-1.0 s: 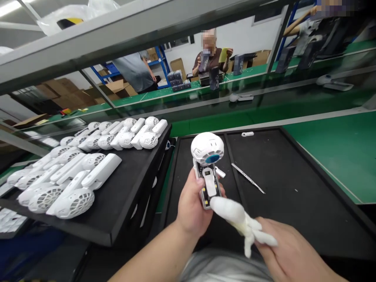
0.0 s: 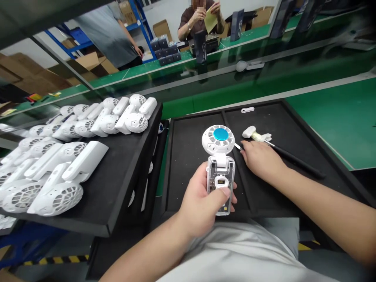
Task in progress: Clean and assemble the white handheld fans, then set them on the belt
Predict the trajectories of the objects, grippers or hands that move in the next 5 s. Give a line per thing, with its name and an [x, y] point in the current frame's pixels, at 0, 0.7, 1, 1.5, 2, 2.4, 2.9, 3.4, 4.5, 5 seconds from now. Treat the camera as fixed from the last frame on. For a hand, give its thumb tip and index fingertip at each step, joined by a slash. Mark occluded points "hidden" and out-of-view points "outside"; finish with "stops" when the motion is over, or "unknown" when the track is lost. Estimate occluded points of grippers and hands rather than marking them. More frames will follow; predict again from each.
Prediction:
white handheld fan with blue center: [220, 164] [220, 162] [225, 162] [228, 168] [226, 170] [230, 171] [232, 175] [227, 173] [194, 157] [167, 77]
mallet with white cloth-wrapped head: [266, 141] [266, 141] [266, 141] [266, 141] [266, 141] [266, 141] [266, 141] [266, 141] [273, 140] [289, 137]
metal tweezers: [239, 147] [241, 174] [245, 183] [244, 190] [245, 193] [249, 198] [247, 200] [244, 190] [257, 162] [257, 162]
left hand: [235, 188]/[225, 176] [232, 187]/[224, 167] [232, 185]/[230, 171] [236, 193]/[235, 180] [232, 197]/[233, 184] [237, 199]/[237, 185] [241, 204]/[240, 191] [241, 200]/[234, 187] [205, 191]/[198, 164] [178, 69]/[169, 66]
right hand: [243, 151]/[242, 146] [262, 177]/[265, 187] [277, 186]/[274, 197] [274, 202]/[265, 204] [287, 204]/[276, 212] [294, 211]/[279, 218] [285, 220]/[276, 223] [271, 194]/[269, 198] [276, 142]/[277, 143] [240, 120]/[243, 113]

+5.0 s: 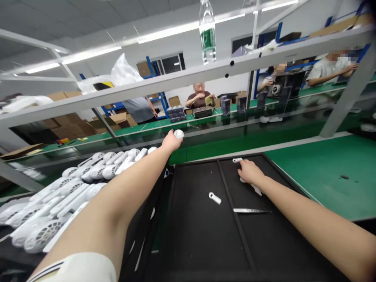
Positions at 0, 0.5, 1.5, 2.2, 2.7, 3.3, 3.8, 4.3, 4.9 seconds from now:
white handheld fan with blue center: [178, 136] [218, 145] stops
white handheld fan with blue center: [157, 163] [157, 163] [139, 190] [209, 202] [216, 205] [218, 204] [219, 206] [214, 201] [204, 200]
mallet with white cloth-wrapped head: [254, 185] [254, 185] [254, 185] [254, 185] [254, 185] [254, 185] [254, 185] [254, 185] [262, 188]
small white cover plate: [237, 160] [233, 162] [240, 178] [243, 207] [244, 217] [240, 217] [241, 218] [235, 204] [204, 204]
left hand: [187, 137]/[181, 134] [153, 181]/[146, 170] [138, 208]/[133, 190] [216, 211]/[217, 201] [231, 231]/[220, 201] [237, 246]/[222, 203] [239, 245]/[224, 203] [235, 235]/[215, 196] [215, 228]/[209, 202]
right hand: [235, 170]/[237, 164] [238, 166]/[233, 163] [244, 179]/[242, 172] [227, 217]/[229, 209] [230, 226]/[229, 214] [234, 236]/[224, 227] [234, 234]/[226, 227] [227, 215]/[228, 207] [258, 196]/[267, 187]

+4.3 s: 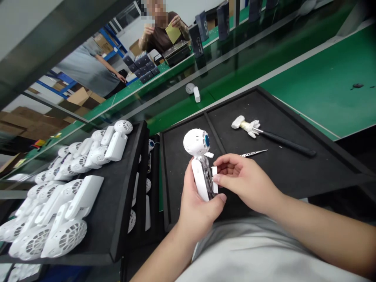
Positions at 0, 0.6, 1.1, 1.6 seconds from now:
white handheld fan with blue center: [200, 163] [192, 163] [185, 154] [184, 154]
mallet with white cloth-wrapped head: [254, 129] [254, 130] [233, 184] [222, 194]
small white cover plate: [215, 179] [193, 178] [185, 172] [179, 172]
left hand: [226, 193]/[200, 158] [203, 193]/[194, 166] [195, 188]/[181, 162] [186, 184]/[181, 163]
right hand: [214, 177]/[215, 166] [249, 139]/[259, 127] [240, 177]/[236, 185] [233, 196]/[230, 198]

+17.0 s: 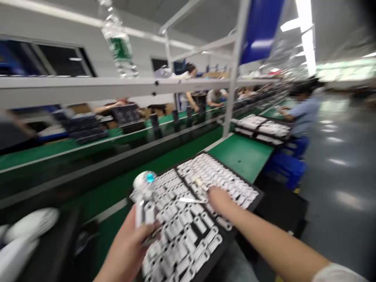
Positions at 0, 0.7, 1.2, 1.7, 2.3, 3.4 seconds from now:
white handheld fan with blue center: [145, 204] [142, 206] [147, 206] [151, 202] [160, 214] [173, 223]
mallet with white cloth-wrapped head: [204, 190] [178, 232] [211, 232] [201, 243] [217, 193] [201, 192]
metal tweezers: [192, 201] [192, 201] [192, 201] [192, 201] [192, 201] [188, 225]
small white cover plate: [150, 213] [149, 217] [150, 222] [153, 219] hidden [175, 238]
left hand: [161, 221]/[153, 203] [159, 229]/[152, 203] [157, 236]/[150, 211] [158, 240]/[153, 210] [163, 212]/[167, 217] [181, 248]/[175, 238]
right hand: [208, 197]/[212, 195] [186, 237]/[187, 251] [200, 241]/[197, 253] [193, 250]/[194, 261] [214, 197]/[215, 194] [193, 219]/[202, 222]

